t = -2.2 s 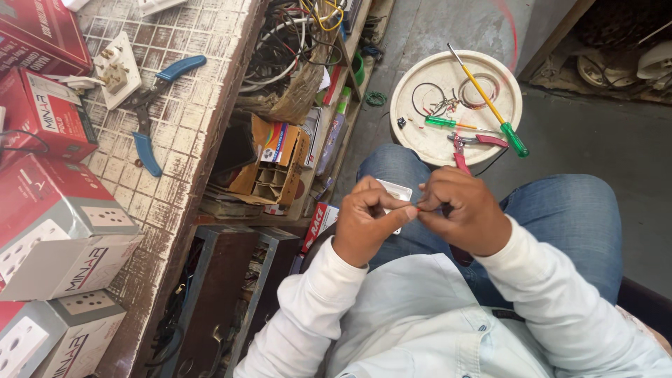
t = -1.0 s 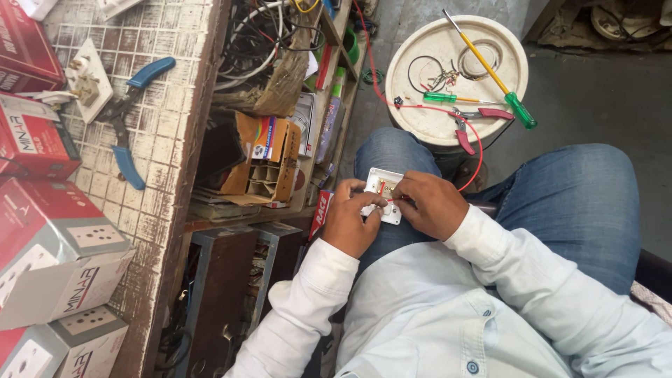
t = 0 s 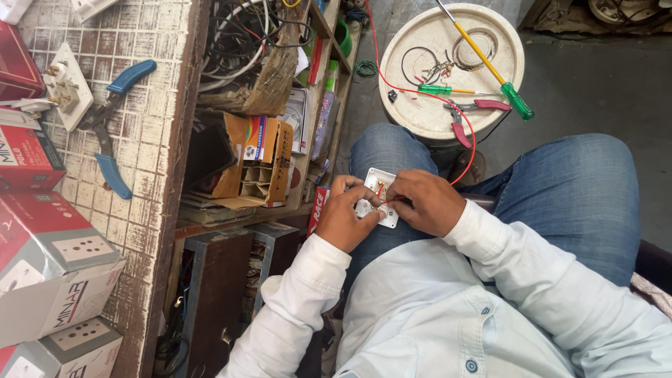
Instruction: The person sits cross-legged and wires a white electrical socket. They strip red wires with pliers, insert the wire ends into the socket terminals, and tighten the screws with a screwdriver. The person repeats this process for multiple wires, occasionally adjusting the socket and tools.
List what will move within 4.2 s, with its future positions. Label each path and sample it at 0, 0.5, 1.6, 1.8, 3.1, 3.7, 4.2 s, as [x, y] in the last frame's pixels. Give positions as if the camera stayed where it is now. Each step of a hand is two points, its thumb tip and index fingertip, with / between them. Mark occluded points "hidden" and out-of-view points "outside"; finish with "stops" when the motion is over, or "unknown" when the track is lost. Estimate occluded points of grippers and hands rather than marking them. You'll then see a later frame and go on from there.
long red wire: [441, 99] [435, 101] [424, 92] [423, 93] [403, 94] [398, 97] [395, 97]
small green-handled screwdriver: [444, 90] [444, 90] [444, 90] [442, 94] [415, 211] [409, 216] [404, 217]
right hand: [393, 208]/[392, 200] [393, 210]/[389, 203] [479, 104]/[481, 96] [457, 100]/[451, 91] [449, 220]/[448, 202] [448, 225]/[428, 215] [439, 237]/[418, 218]

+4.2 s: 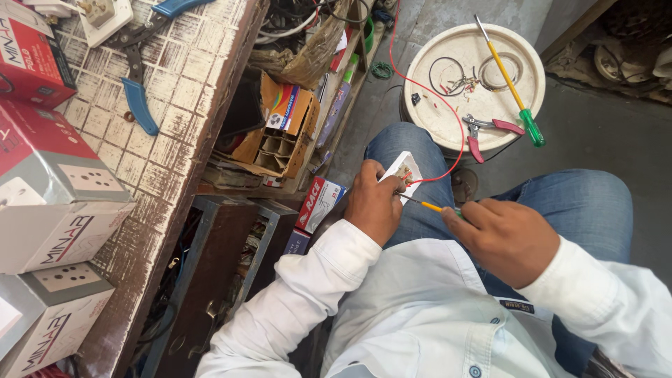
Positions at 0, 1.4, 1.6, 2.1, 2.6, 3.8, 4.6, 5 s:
white electrical socket: [398, 181] [405, 194] [406, 192] [411, 190] [410, 194] [410, 196] [410, 199] [407, 194]
long red wire: [439, 97] [440, 89] [441, 88] [450, 90] [450, 93] [446, 97] [449, 94] [400, 90]
small green-handled screwdriver: [441, 210] [450, 113] stops
red-handled wire stripper pliers: [481, 129] [471, 132] [487, 116] [442, 184] [450, 198] [429, 206] [484, 120] [491, 120]
left hand: [397, 200]/[401, 190] [402, 194]/[400, 175] [408, 193]/[395, 187] [408, 192]/[410, 175] [410, 197]/[409, 184] [406, 196]/[403, 181] [404, 196]/[399, 193] [398, 206]/[390, 205]
right hand: [465, 236]/[448, 215] [461, 160]/[475, 120] [465, 137]/[501, 110] [441, 220]/[437, 170] [447, 225]/[439, 177] [439, 231]/[432, 187] [479, 129]/[489, 113] [408, 216]/[408, 202]

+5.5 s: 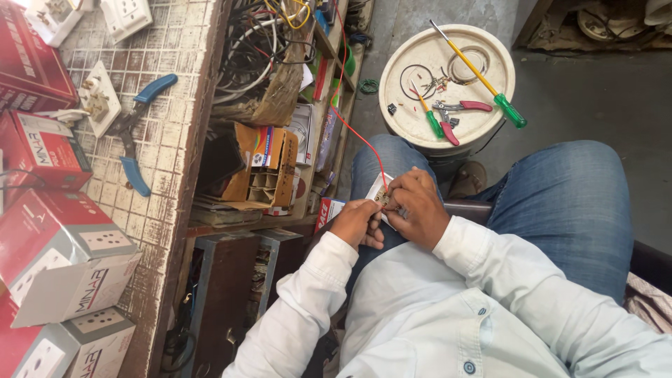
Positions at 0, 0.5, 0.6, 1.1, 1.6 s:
long red wire: [344, 122] [349, 117] [352, 112] [353, 112] [357, 112]
left hand: [377, 201]/[378, 217] [380, 210]/[374, 209] [382, 205]/[375, 209] [378, 210]/[372, 202] [374, 207]/[373, 196]

